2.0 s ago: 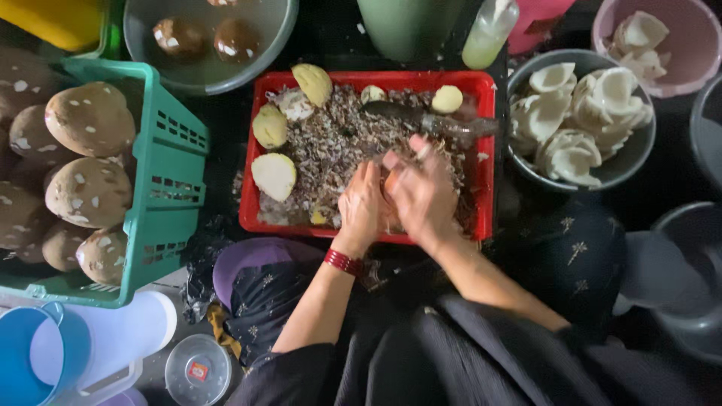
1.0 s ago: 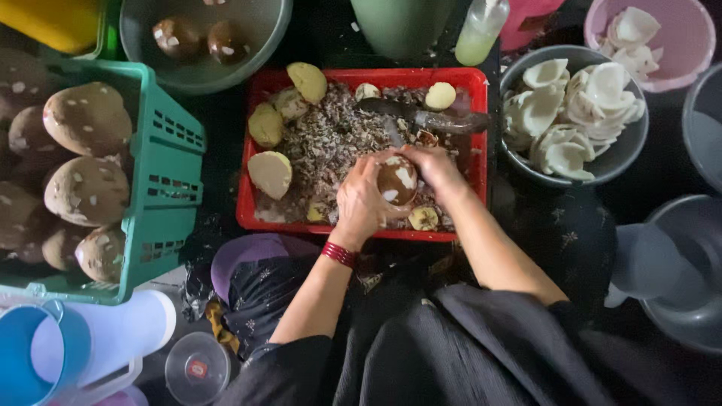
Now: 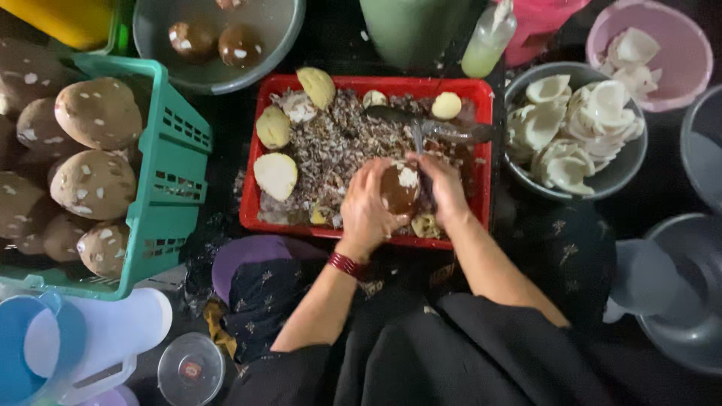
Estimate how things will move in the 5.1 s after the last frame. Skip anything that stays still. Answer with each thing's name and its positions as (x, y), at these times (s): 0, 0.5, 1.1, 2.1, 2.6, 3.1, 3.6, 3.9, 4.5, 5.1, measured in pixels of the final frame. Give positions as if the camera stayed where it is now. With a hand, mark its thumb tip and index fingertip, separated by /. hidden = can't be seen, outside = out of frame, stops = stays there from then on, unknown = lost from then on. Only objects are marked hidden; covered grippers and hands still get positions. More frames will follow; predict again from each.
black-handled peeler: (420, 152) hidden hidden hidden (414, 147) (415, 147) (417, 148) (382, 183) (428, 141) (396, 166)
left hand: (413, 211)/(388, 159) (409, 212)/(381, 159) (401, 211)/(385, 160) (409, 213)/(383, 162) (412, 217)/(381, 161) (409, 210)/(392, 155) (407, 208)/(396, 159) (402, 193)/(387, 149) (408, 214)/(391, 155) (405, 217)/(380, 166)
right hand: (424, 154)/(412, 152) (397, 170)/(396, 174) (393, 167)/(395, 165) (395, 172)/(398, 164) (423, 155)/(414, 151) (403, 168)/(402, 166) (415, 159)/(401, 159) (403, 174)/(406, 159) (432, 157)/(418, 155) (412, 177)/(408, 176)

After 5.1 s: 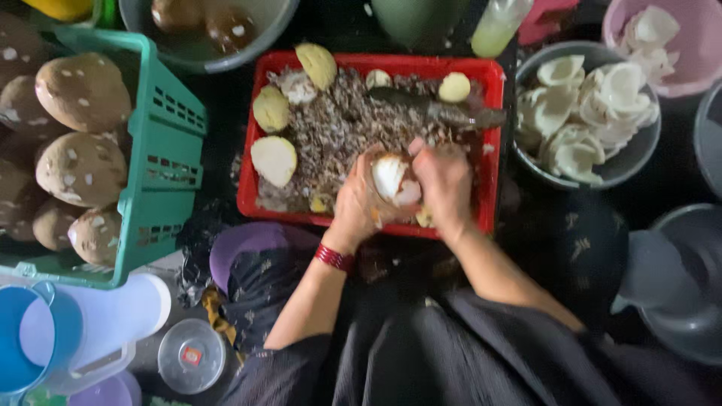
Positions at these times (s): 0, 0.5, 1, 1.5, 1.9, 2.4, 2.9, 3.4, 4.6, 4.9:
black-handled peeler: (400, 152) (368, 177) hidden hidden hidden hidden hidden (421, 124) hidden hidden
left hand: (408, 206)/(383, 152) (403, 188)/(395, 153) (409, 199)/(387, 145) (411, 195)/(390, 141) (411, 199)/(393, 145) (415, 206)/(403, 144) (414, 202)/(392, 147) (417, 202)/(395, 138) (413, 193)/(394, 142) (414, 199)/(394, 139)
right hand: (416, 164)/(412, 163) (396, 162)/(398, 159) (395, 162)/(391, 155) (398, 166)/(397, 157) (403, 153)/(400, 151) (416, 150)/(404, 156) (399, 150)/(393, 159) (421, 148)/(408, 154) (402, 148)/(396, 159) (416, 141)/(412, 136)

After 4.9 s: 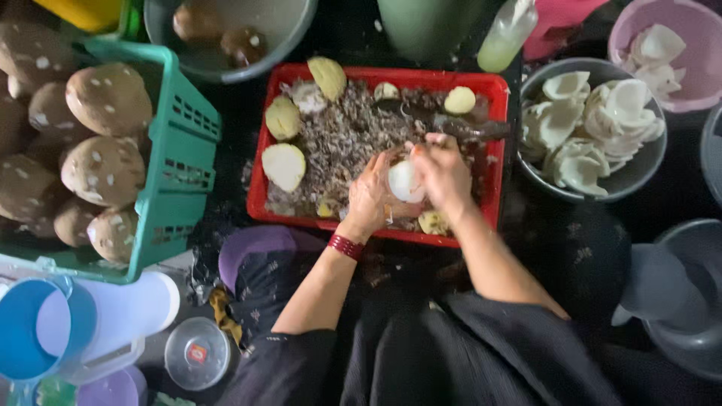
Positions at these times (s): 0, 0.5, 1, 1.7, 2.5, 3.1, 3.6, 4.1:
left hand: (419, 208)/(400, 149) (421, 208)/(400, 153) (417, 210)/(400, 154) (420, 204)/(392, 150) (411, 199)/(397, 149) (422, 210)/(405, 149) (418, 206)/(402, 155) (413, 212)/(411, 159)
right hand: (422, 152)/(418, 147) (423, 158)/(412, 156) (415, 154)/(410, 154) (417, 164)/(413, 156) (405, 168)/(406, 166) (427, 160)/(419, 156) (412, 165)/(410, 156) (442, 146)/(427, 144)

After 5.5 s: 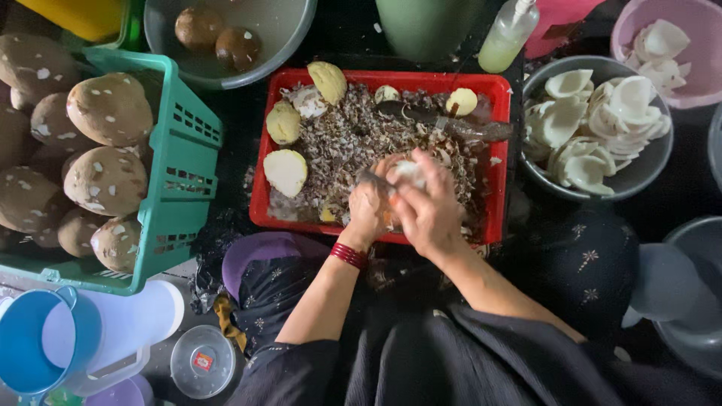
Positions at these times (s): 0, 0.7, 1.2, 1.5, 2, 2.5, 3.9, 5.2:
coconut: (406, 180) (413, 189) (409, 183) (414, 188) (365, 161) (344, 156) outside (214, 140)
black-handled peeler: (379, 183) (435, 144) (396, 172) (437, 148) (462, 189) hidden hidden hidden
large knife: (443, 122) (443, 122) (443, 122) (443, 122) (437, 126) (359, 154) outside (293, 161)
left hand: (418, 200)/(401, 152) (427, 215)/(406, 159) (422, 201)/(406, 154) (415, 212)/(409, 162) (357, 167)/(349, 134) (306, 154)/(335, 139) outside (162, 171)/(203, 132)
right hand: (404, 179)/(406, 166) (435, 161)/(422, 163) (422, 173)/(423, 167) (428, 157)/(424, 156) (459, 145)/(465, 125) (403, 205)/(400, 185) (105, 301)/(85, 266) (339, 198)/(339, 171)

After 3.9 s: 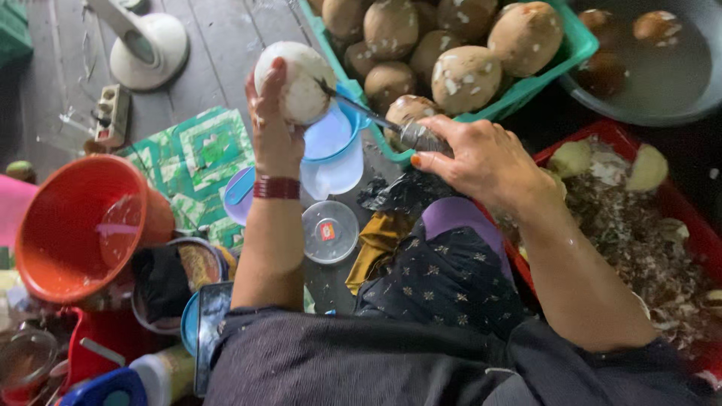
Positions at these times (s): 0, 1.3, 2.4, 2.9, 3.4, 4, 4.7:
coconut: (294, 82) (559, 126) (629, 230) (620, 217) (601, 223) (666, 272) (645, 192)
large knife: (386, 122) (624, 219) (608, 291) (685, 352) (685, 276) hidden hidden
left hand: (274, 71)/(270, 53) (492, 106)/(538, 109) (599, 210)/(616, 217) (594, 220)/(605, 184) (580, 223)/(577, 198) (644, 289)/(651, 229) (612, 208)/(630, 162)
right hand: (412, 158)/(416, 119) (601, 271)/(615, 250) (599, 319)/(611, 311) outside (662, 328)/(660, 321) (618, 300)/(703, 261) (651, 212)/(672, 179)

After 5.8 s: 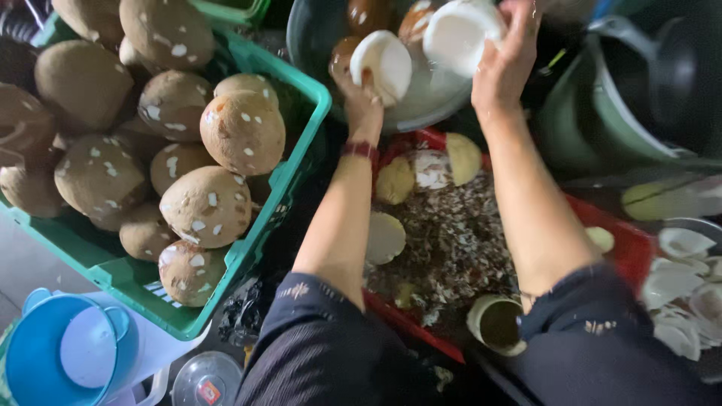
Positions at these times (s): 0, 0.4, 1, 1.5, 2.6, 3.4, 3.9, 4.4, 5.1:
coconut: (463, 36) (466, 177) (619, 275) (696, 343) (674, 339) stops
left hand: (373, 74)/(357, 44) (471, 192)/(458, 160) (503, 247)/(502, 223) (544, 285)/(587, 271) (443, 231)/(450, 209) (515, 183)/(514, 163) (472, 183)/(480, 163) (495, 177)/(490, 166) (470, 177)/(479, 155)
right hand: (491, 32)/(498, 6) (484, 182)/(505, 165) (605, 287)/(609, 267) (703, 353)/(685, 326) (622, 287)/(622, 274) outside outside outside outside

